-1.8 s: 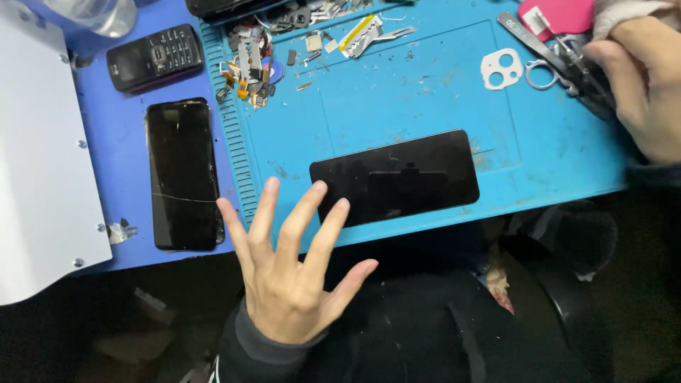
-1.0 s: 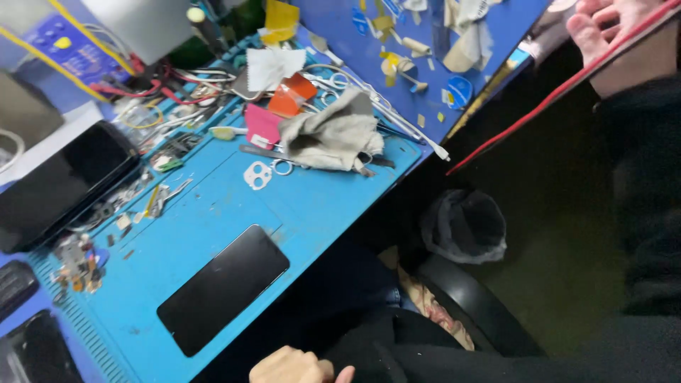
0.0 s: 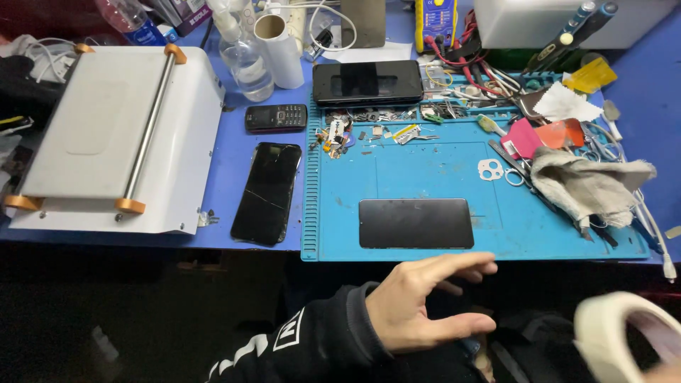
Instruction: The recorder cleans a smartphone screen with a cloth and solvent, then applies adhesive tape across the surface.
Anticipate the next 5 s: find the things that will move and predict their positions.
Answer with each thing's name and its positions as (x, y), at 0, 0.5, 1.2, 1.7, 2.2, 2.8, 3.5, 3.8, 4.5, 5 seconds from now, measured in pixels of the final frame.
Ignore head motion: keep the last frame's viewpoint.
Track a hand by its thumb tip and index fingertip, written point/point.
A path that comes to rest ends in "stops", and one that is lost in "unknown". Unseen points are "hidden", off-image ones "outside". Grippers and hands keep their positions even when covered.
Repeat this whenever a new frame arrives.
roll of white masking tape: (632, 343) (461, 200) (487, 232) (567, 236) (558, 224) (538, 222) (536, 224) (533, 221) (530, 210) (548, 190)
left hand: (484, 328)/(488, 272) (420, 241)/(409, 209) (390, 238)/(381, 232) (369, 201)/(363, 201) (370, 196)/(364, 197) (369, 199)/(361, 198) (366, 200)/(360, 199) (365, 200)/(359, 199) (368, 202)/(361, 200) (364, 207)/(364, 163)
right hand: (629, 354)/(636, 339) (453, 254)/(444, 234) (467, 257)/(487, 203) (534, 248)/(550, 246) (531, 237)/(532, 223) (518, 245)/(511, 229) (516, 249)/(504, 233) (520, 245)/(497, 232) (519, 233)/(479, 219) (509, 215)/(465, 191)

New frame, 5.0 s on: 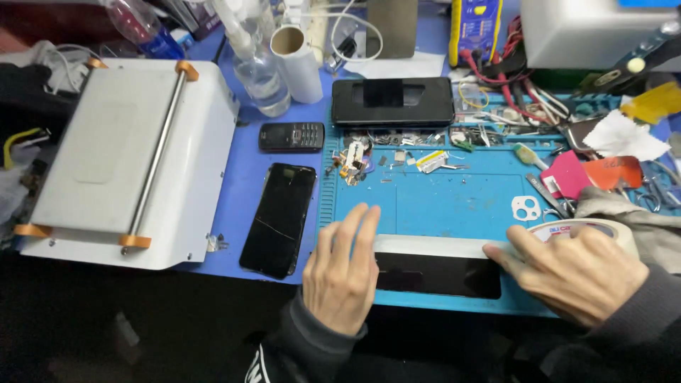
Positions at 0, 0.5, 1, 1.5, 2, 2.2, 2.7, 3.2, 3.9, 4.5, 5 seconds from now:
roll of white masking tape: (583, 245) (584, 237) (587, 231) (589, 233) (607, 247) (615, 230) (614, 243) (615, 248) (610, 250) (593, 253) (621, 273)
left hand: (366, 255)/(367, 210) (426, 315)/(383, 233) (526, 351)/(475, 231) (543, 347)/(495, 228) (544, 349)/(496, 231) (545, 348)/(497, 234) (544, 326)/(494, 224) (504, 235)/(508, 232) (510, 236)/(511, 235) (513, 244)/(514, 244) (513, 241)/(530, 198)
right hand: (533, 268)/(482, 236) (529, 258)/(489, 229) (530, 260)/(495, 223) (518, 252)/(537, 241) (519, 242)/(530, 237) (520, 241)/(536, 235) (530, 245)/(543, 243) (530, 251)/(543, 249) (533, 255)/(539, 246) (546, 272)/(529, 247) (565, 279)/(571, 256)

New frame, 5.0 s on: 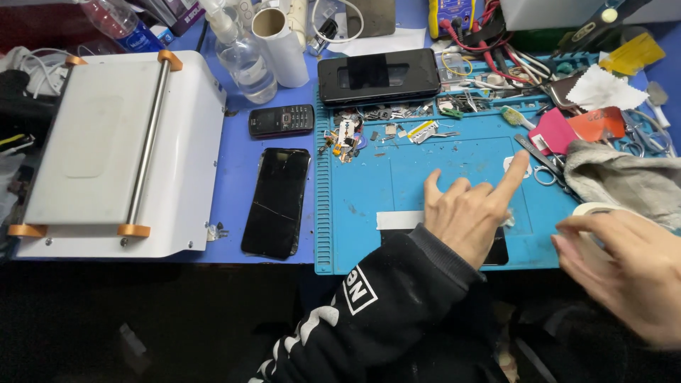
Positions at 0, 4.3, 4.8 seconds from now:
roll of white masking tape: (609, 232) hidden (600, 267)
left hand: (504, 214)/(516, 171) (369, 251)/(353, 263) (369, 251)/(353, 262)

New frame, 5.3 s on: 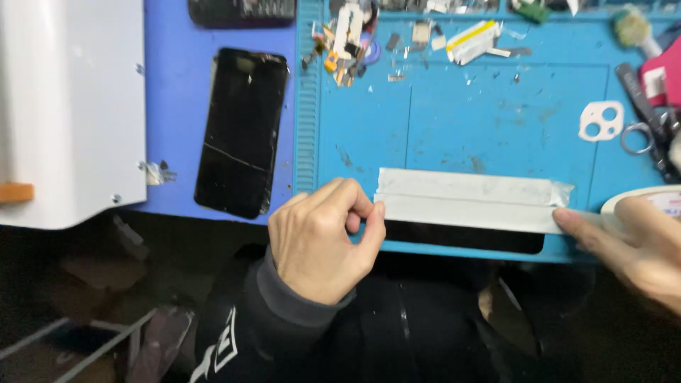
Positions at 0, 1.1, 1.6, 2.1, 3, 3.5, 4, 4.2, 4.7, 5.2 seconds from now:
roll of white masking tape: (649, 213) outside outside hidden hidden hidden hidden outside outside outside
left hand: (379, 205)/(358, 222) (441, 280)/(416, 195) (578, 318)/(561, 203) (594, 318)/(589, 208) (592, 258)/(588, 204) (590, 221)/(586, 214) (581, 217)/(586, 215) (577, 216)/(587, 213) (558, 254)/(631, 225) (592, 335)/(597, 276)
right hand: (611, 244)/(593, 220) (607, 230)/(559, 188) (605, 230)/(564, 185) (596, 229)/(603, 201) (614, 227)/(621, 217) unknown

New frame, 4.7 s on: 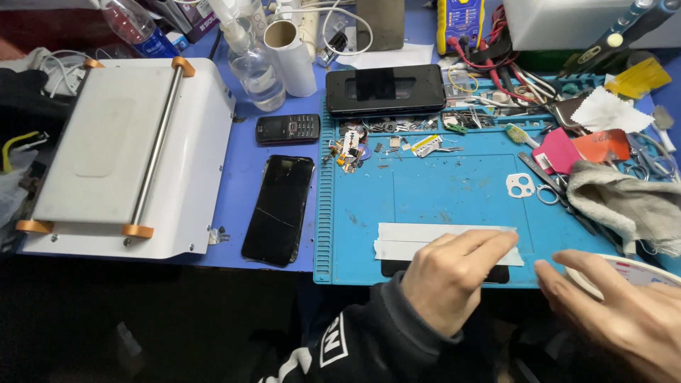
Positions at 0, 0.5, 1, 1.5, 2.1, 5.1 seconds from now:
roll of white masking tape: (626, 285) (589, 285) (560, 281) (548, 282) (534, 290) (577, 287)
left hand: (483, 266)/(510, 236) (507, 308)/(498, 268) (481, 287)/(477, 281) (477, 285)/(470, 277) (470, 279)/(459, 278) (372, 276)/(358, 281)
right hand: (563, 306)/(539, 260) (542, 321)/(514, 272) (527, 323)/(495, 272) (519, 318)/(486, 265) (506, 298)/(486, 257) (579, 307)/(551, 288)

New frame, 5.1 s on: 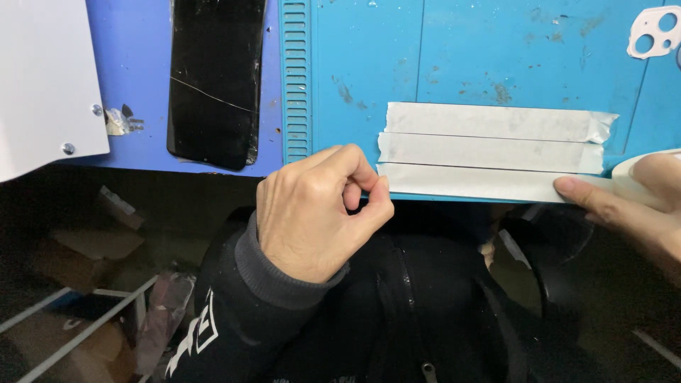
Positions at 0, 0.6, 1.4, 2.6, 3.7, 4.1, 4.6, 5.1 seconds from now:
left hand: (380, 184)/(357, 193) (377, 187)/(356, 194) (376, 190)/(353, 197) (372, 180)/(347, 182) (438, 241)/(441, 156) (452, 264)/(425, 157) (542, 266)/(597, 170) (571, 235)/(609, 170)
right hand: (638, 206)/(611, 181) (598, 210)/(561, 183) (605, 212)/(567, 184) (615, 200)/(548, 158) (624, 193)/(568, 150) (623, 192)/(574, 150) (608, 195)/(598, 151) (631, 180)/(654, 171)

